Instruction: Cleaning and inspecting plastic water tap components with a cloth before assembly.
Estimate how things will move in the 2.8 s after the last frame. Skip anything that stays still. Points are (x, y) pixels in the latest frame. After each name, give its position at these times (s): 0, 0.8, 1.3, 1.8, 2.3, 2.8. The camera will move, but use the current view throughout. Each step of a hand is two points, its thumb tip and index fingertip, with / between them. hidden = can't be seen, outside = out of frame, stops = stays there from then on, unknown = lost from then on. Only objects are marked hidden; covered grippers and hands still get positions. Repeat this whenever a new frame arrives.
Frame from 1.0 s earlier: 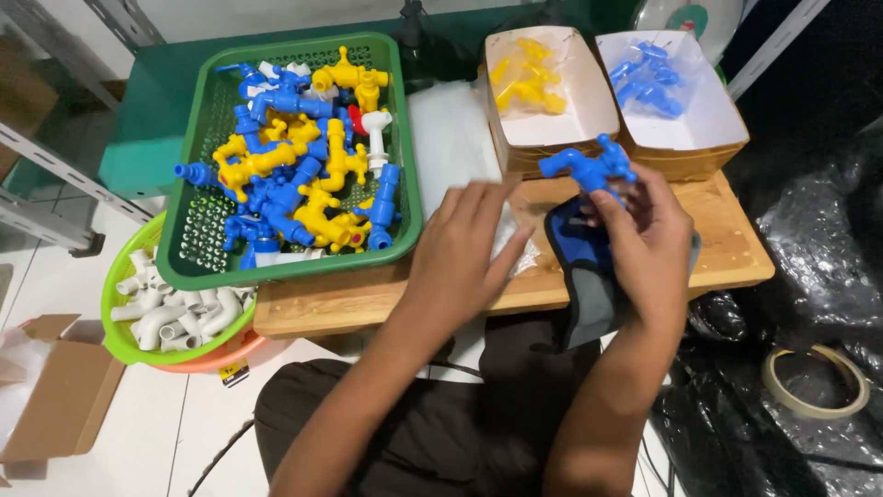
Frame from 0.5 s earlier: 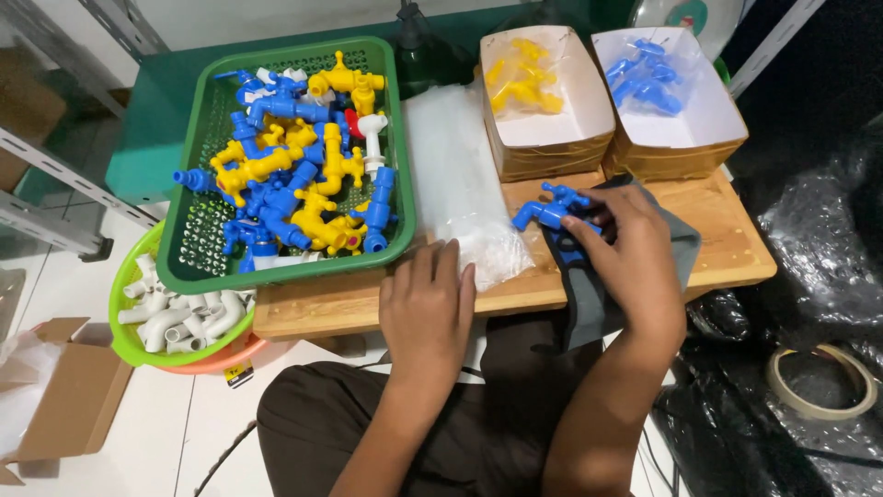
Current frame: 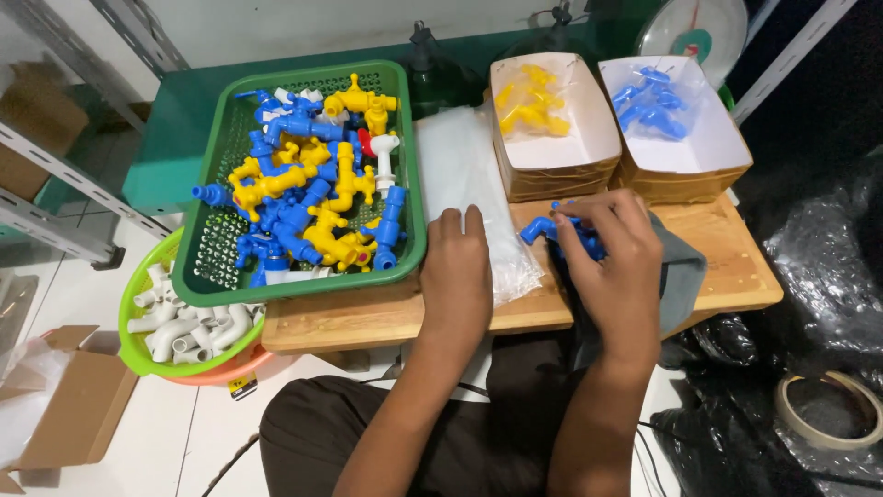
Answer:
blue plastic water tap: (563, 229) (546, 226) (541, 224) (563, 221) (582, 214) (572, 212)
small clear plastic bag: hidden (506, 246) (498, 251) (535, 250) (561, 227) (558, 227)
left hand: (471, 242)/(470, 214) (499, 252)/(505, 242) (481, 238)/(482, 233) (552, 279)/(570, 174) (549, 227)/(590, 171) (566, 225)/(573, 182)
right hand: (558, 216)/(557, 213) (537, 245)/(544, 213) (523, 258)/(535, 216) (555, 234)/(547, 232) (574, 212)/(581, 201) (574, 236)/(552, 236)

